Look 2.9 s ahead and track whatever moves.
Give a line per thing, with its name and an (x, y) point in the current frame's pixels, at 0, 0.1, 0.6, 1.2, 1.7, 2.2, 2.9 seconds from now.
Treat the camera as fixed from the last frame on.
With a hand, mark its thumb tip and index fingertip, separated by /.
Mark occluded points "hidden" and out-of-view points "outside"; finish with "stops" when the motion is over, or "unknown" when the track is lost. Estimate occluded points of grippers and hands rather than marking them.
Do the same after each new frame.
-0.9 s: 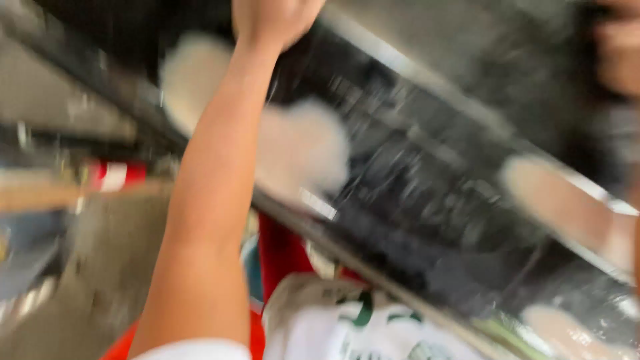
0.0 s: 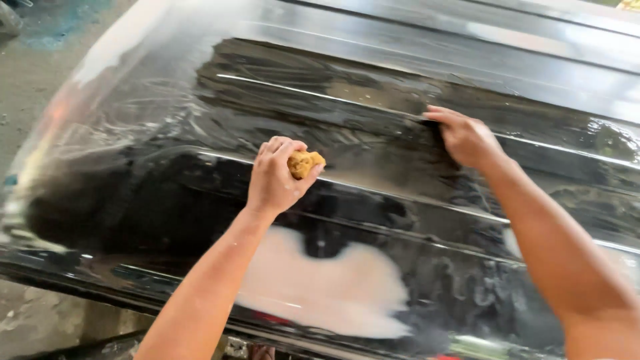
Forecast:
yellow sponge: (305, 163) (256, 155) (231, 149) (231, 148) (229, 150) (319, 119) (481, 200)
dark piece of sandpaper: (431, 124) (426, 122) (288, 91) (418, 122) (445, 125) (362, 131) (376, 59)
left hand: (316, 170)/(303, 151) (268, 160)/(255, 142) (237, 158)/(227, 133) (240, 156)/(229, 130) (240, 157)/(230, 136) (335, 121)/(329, 117) (358, 72)/(357, 66)
right hand: (444, 127)/(426, 115) (441, 123)/(424, 114) (296, 89)/(278, 77) (431, 119)/(415, 110) (458, 126)/(443, 115) (322, 183)/(342, 111) (471, 212)/(494, 191)

